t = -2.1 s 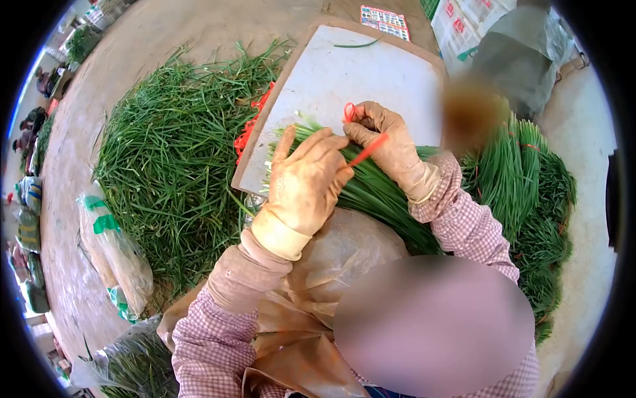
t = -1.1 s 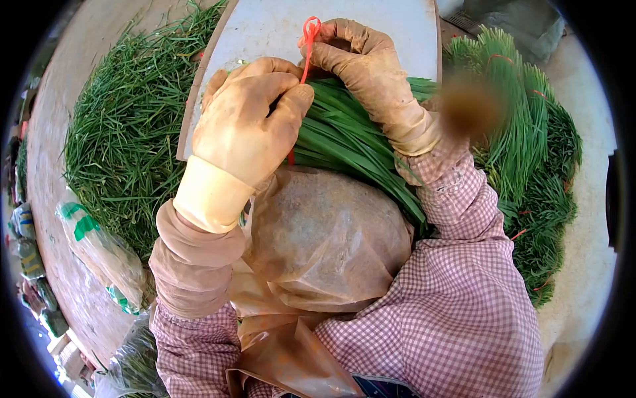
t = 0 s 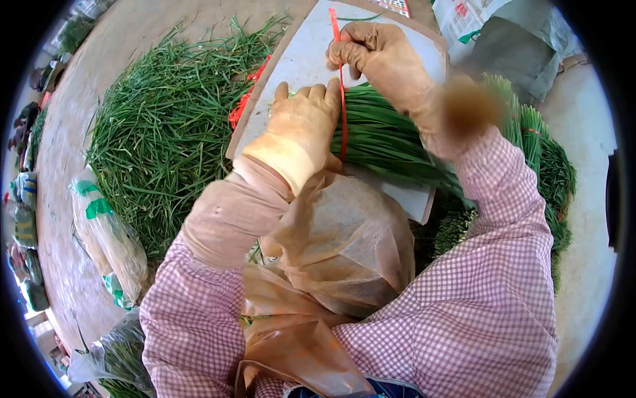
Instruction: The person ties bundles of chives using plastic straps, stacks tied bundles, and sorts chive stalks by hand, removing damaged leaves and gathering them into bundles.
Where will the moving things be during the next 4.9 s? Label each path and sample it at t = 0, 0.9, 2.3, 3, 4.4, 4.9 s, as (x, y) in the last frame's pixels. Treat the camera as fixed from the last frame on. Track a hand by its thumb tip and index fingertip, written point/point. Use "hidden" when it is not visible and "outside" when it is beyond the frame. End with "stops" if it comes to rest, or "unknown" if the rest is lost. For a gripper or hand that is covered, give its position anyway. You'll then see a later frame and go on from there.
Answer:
bundle of green chives: (376, 134) (382, 105) (322, 107) (310, 90) (354, 105) (347, 89)
red plastic strap: (343, 99) hidden (308, 106) (298, 97) (317, 127) (311, 96)
left hand: (337, 156)/(338, 85) (371, 141)/(336, 111) (162, 136)/(193, 111) (239, 138)/(230, 138) (307, 65)/(290, 45) (306, 138)/(304, 62)
right hand: (333, 51)/(333, 58) (348, 156)/(352, 154) (312, 125)/(306, 144) (297, 71)/(296, 94) (328, 147)/(325, 159) (363, 104)/(367, 102)

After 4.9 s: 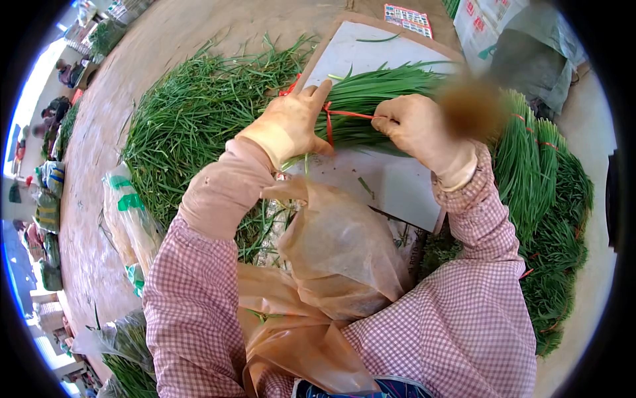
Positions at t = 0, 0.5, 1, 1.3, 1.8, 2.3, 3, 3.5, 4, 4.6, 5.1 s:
bundle of green chives: (363, 107) (379, 113) (402, 106) (395, 110) (393, 110) (379, 106) (377, 102) (388, 109) (204, 98) (180, 320) (189, 333)
red plastic strap: (332, 113) (341, 140) (353, 102) (362, 132) (354, 144) (334, 146) (336, 144) (334, 144) (151, 193) (190, 383) (201, 389)
left hand: (327, 150)/(326, 83) (328, 144)/(321, 92) (330, 139)/(325, 82) (334, 133)/(323, 96) (335, 145)/(323, 104) (332, 146)/(323, 104) (326, 126)/(324, 107) (335, 147)/(326, 107) (172, 194)/(162, 157) (200, 388)/(197, 357) (211, 378)/(176, 364)
right hand: (376, 121)/(380, 119) (369, 147)/(370, 172) (367, 84)/(353, 120) (361, 154)/(359, 179) (431, 152)/(427, 148) (389, 117)/(390, 113) (371, 124)/(374, 119) (369, 173)/(370, 173) (265, 351)/(215, 339) (204, 230)/(182, 225) (203, 298)/(180, 292)

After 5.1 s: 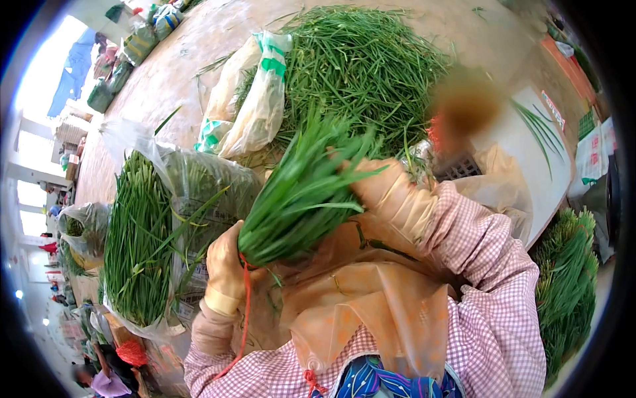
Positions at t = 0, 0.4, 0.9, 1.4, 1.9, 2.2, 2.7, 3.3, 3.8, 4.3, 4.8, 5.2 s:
bundle of green chives: (296, 199) (339, 215) (340, 222) (335, 223) (340, 221) (335, 221) (337, 218) (338, 219) (335, 217) (337, 211) (302, 232) (296, 214)
red plastic strap: (245, 269) (303, 297) (307, 299) (306, 298) (305, 297) (307, 298) (307, 297) (307, 297) (308, 298) (303, 277) (280, 237) (308, 212)
left hand: (267, 263)/(245, 221) (291, 287)/(264, 228) (296, 277)/(272, 238) (293, 275)/(265, 234) (304, 273)/(269, 235) (307, 275)/(271, 238) (300, 275)/(276, 241) (301, 276)/(269, 235) (298, 276)/(268, 238) (299, 254)/(280, 224) (294, 301)/(284, 288) (289, 249)/(277, 208)
right hand: (349, 177)/(334, 153) (417, 133)/(417, 130) (446, 158)/(439, 159) (393, 176)/(388, 177) (452, 124)/(446, 124) (396, 208)/(394, 196) (400, 179)/(400, 183) (432, 138)/(430, 142) (386, 244)/(388, 240) (483, 156)/(482, 146) (339, 237)/(317, 187) (344, 236)/(343, 194)

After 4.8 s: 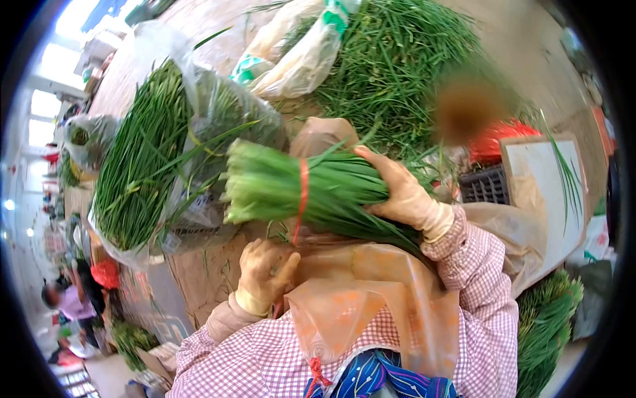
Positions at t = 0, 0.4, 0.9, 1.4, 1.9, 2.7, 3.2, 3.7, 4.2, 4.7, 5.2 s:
bundle of green chives: (328, 191) (330, 169) (359, 164) (415, 181) (429, 199) (542, 276) (525, 384) outside outside outside outside
red plastic strap: (303, 189) (344, 171) (389, 177) (430, 221) (428, 201) (527, 285) (533, 391) outside outside hidden hidden
left hand: (295, 262)/(289, 245) (318, 204)/(313, 156) (380, 189)/(362, 139) (420, 224)/(412, 135) (414, 209)/(409, 154) (548, 307)/(584, 222) (562, 289)/(577, 254) (530, 265)/(526, 251) (530, 273)/(527, 259) (525, 281)/(525, 264) (525, 284)/(525, 269)
right hand: (365, 208)/(360, 148) (370, 208)/(381, 165) (425, 238)/(423, 181) (470, 108)/(429, 21) (408, 227)/(442, 168) (474, 307)/(551, 259) (518, 397)/(541, 375) outside outside outside outside

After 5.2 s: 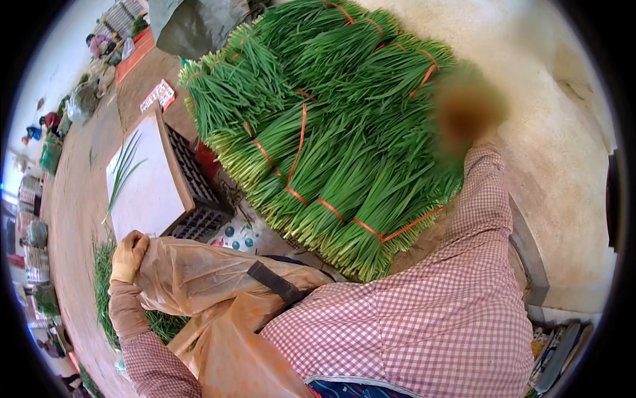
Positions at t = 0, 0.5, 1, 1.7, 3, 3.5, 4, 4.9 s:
few loose chive stalks: (122, 169) (122, 169) (122, 169) (122, 169) (122, 169) (122, 169) (122, 169) (112, 196)
left hand: (144, 237)/(142, 242) (138, 245)/(139, 247) (122, 269)/(122, 258) (156, 335)/(147, 322) (128, 318)/(131, 307) (140, 306)/(151, 299) (135, 310)/(137, 297) (104, 258)/(110, 256)
right hand: (482, 104)/(495, 124) (484, 107)/(495, 107) (286, 179)/(284, 181) (163, 270)/(164, 268) (161, 300)/(165, 297) (121, 252)/(122, 246) (102, 256)/(103, 249) (114, 195)/(114, 190)

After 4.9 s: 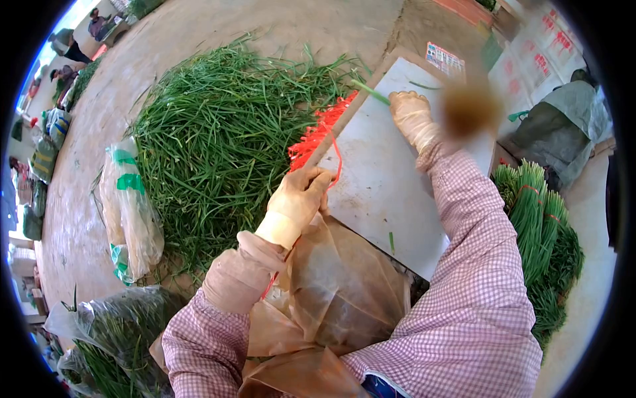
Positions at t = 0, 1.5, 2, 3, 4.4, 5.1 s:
left hand: (331, 174)/(333, 177) outside outside outside outside unknown
right hand: (392, 109)/(394, 104) (157, 350)/(143, 344) outside outside unknown

